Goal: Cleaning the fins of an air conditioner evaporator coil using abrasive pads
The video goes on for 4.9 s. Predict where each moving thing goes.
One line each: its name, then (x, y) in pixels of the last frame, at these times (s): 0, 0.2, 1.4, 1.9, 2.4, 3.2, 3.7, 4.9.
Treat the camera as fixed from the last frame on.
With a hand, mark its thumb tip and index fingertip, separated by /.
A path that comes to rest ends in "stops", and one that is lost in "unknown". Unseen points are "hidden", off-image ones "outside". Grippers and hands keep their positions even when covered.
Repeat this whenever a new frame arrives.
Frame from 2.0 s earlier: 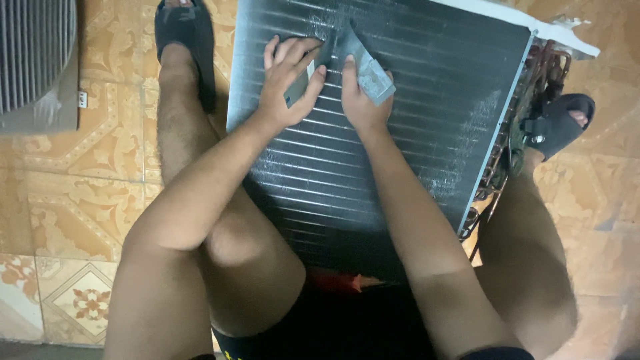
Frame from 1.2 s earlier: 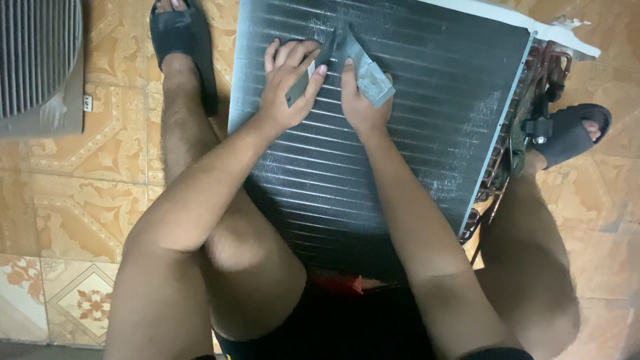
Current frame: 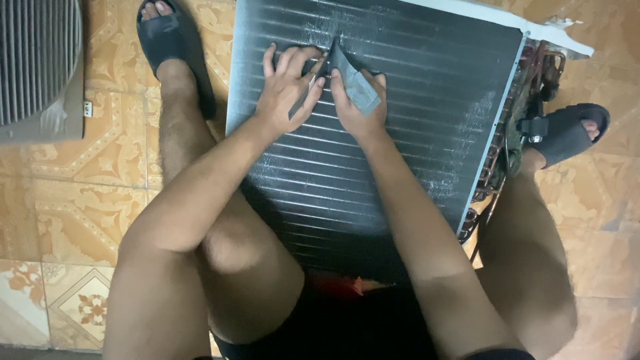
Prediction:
gray flat pad with white band: (307, 88) (306, 88) (273, 108) (265, 148) (224, 145) outside outside (348, 318)
plain gray-blue flat pad: (355, 82) (360, 76) (382, 87) (495, 213) (518, 194) (506, 182) hidden (464, 222)
left hand: (318, 80)/(324, 63) (319, 78)/(320, 53) (286, 104)/(280, 83) (281, 144)/(272, 104) (239, 137)/(235, 102) outside outside outside/(361, 310)
right hand: (336, 76)/(336, 83) (344, 71)/(345, 81) (368, 94)/(358, 82) (475, 233)/(463, 209) (499, 211)/(483, 195) (493, 191)/(467, 196) (475, 193)/(477, 183) (478, 237)/(465, 203)

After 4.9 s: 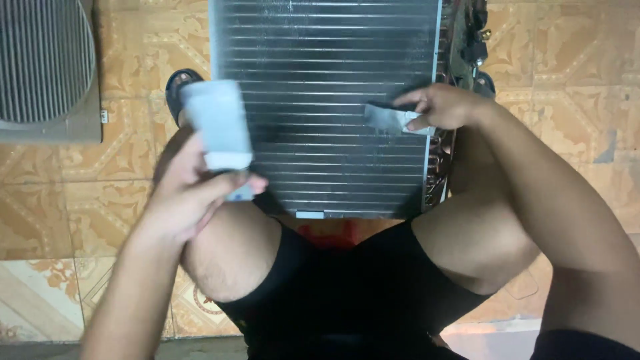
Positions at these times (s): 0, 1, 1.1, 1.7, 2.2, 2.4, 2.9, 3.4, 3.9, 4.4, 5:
gray flat pad with white band: (222, 135) (371, 64) (370, 62) (322, 41) (329, 52) (332, 46) (334, 47) (337, 44) (338, 43) (324, 37) (335, 39)
plain gray-blue flat pad: (396, 120) (454, 106) (456, 95) (396, 38) (368, 45) (364, 44) (363, 48) (357, 46) (355, 44) (379, 30) (385, 42)
left hand: (235, 184)/(239, 136) (363, 67)/(359, 69) (361, 67)/(360, 73) (323, 40)/(328, 43) (326, 52)/(327, 53) (329, 46)/(330, 47) (329, 46)/(329, 48) (329, 48)/(328, 53) (334, 47)/(333, 53) (326, 43)/(323, 49) (326, 50)/(332, 25)
right hand: (410, 129)/(394, 103) (447, 102)/(449, 102) (454, 91)/(451, 93) (393, 42)/(398, 46) (361, 48)/(370, 53) (357, 45)/(366, 50) (356, 46)/(363, 53) (353, 50)/(360, 55) (349, 51)/(353, 54) (373, 31)/(380, 31) (380, 47)/(388, 49)

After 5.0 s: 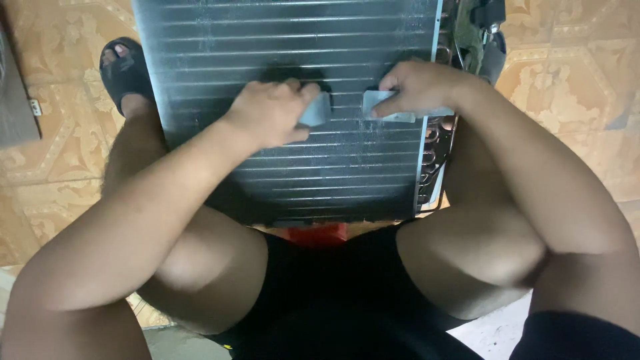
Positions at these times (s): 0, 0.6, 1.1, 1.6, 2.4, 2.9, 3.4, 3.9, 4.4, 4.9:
gray flat pad with white band: (313, 110) (341, 117) (347, 117) (350, 118) (355, 117) (356, 118) (358, 118) hidden hidden hidden
plain gray-blue flat pad: (386, 105) (385, 112) (387, 116) (386, 116) (379, 115) (377, 113) (377, 115) (368, 111) (370, 105) (370, 104)
left hand: (301, 127)/(306, 88) (331, 130)/(340, 91) (333, 128)/(350, 91) (336, 133)/(350, 95) (337, 118)/(344, 100) (336, 116)/(341, 104) (335, 118)/(340, 103) (338, 122)/(340, 121) (338, 113)/(338, 109) (339, 115)/(334, 120)
right hand: (380, 117)/(390, 111) (377, 120)/(398, 114) (380, 126)/(395, 119) (377, 127)/(388, 116) (376, 124)/(395, 122) (376, 118)/(393, 118) (373, 113)/(396, 118) (377, 112)/(384, 123) (378, 109)/(398, 115) (377, 107)/(393, 118)

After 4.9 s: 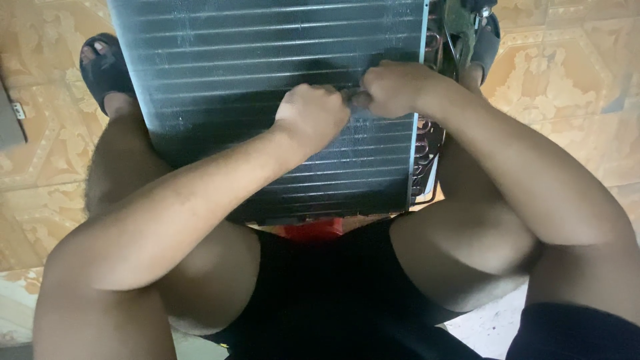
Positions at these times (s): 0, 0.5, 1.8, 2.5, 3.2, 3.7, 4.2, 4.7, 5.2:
gray flat pad with white band: hidden hidden hidden hidden hidden hidden (330, 128) (321, 134) (317, 145)
plain gray-blue flat pad: (355, 97) (356, 98) (359, 91) (357, 97) (358, 93) (356, 95) (357, 113) (382, 132) (377, 135)
left hand: (323, 110)/(319, 115) (321, 108)/(319, 112) (318, 100)/(316, 108) (318, 111)/(312, 117) (320, 103)/(311, 113) (313, 109)/(309, 112) (317, 136)/(306, 123) (310, 141)/(298, 130) (306, 156)/(300, 142)
right hand: (362, 100)/(379, 111) (360, 101)/(383, 108) (365, 97)/(380, 100) (360, 103)/(381, 104) (363, 96)/(384, 106) (362, 102)/(380, 105) (355, 108)/(370, 114) (358, 123)/(367, 123) (356, 135)/(366, 133)

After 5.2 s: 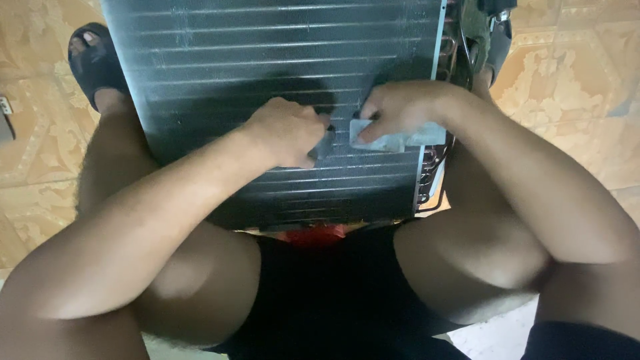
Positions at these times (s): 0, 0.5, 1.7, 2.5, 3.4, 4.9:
gray flat pad with white band: (323, 146) (329, 158) hidden (284, 44) (301, 37) (309, 36)
plain gray-blue flat pad: (385, 136) (371, 151) (351, 120) (424, 26) (347, 37) (343, 36)
left hand: (311, 157)/(305, 142) (314, 165)/(309, 151) (302, 128)/(298, 112) (283, 55)/(269, 8) (294, 55)/(297, 37) (290, 43)/(301, 34)
right hand: (364, 136)/(374, 133) (347, 150)/(359, 153) (349, 119)/(363, 120) (417, 53)/outside (348, 56)/(344, 9) (342, 54)/(334, 21)

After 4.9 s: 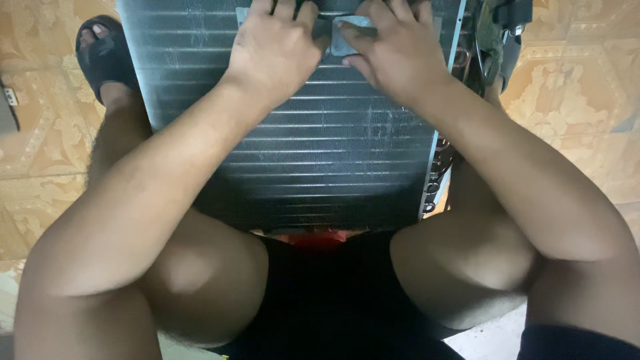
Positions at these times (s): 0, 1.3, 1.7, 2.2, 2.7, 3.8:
gray flat pad with white band: (317, 33) (306, 14) (311, 18) (312, 19) (314, 19) hidden
plain gray-blue flat pad: (351, 35) (348, 20) (346, 22) (346, 22) (342, 17) hidden
left hand: (297, 39)/(309, 31) (303, 25)/(301, 16) (299, 38)/(294, 23) (301, 39)/(293, 24) (289, 33)/(294, 26) (286, 18)/(290, 16)
right hand: (349, 52)/(342, 20) (348, 42)/(338, 13) stops

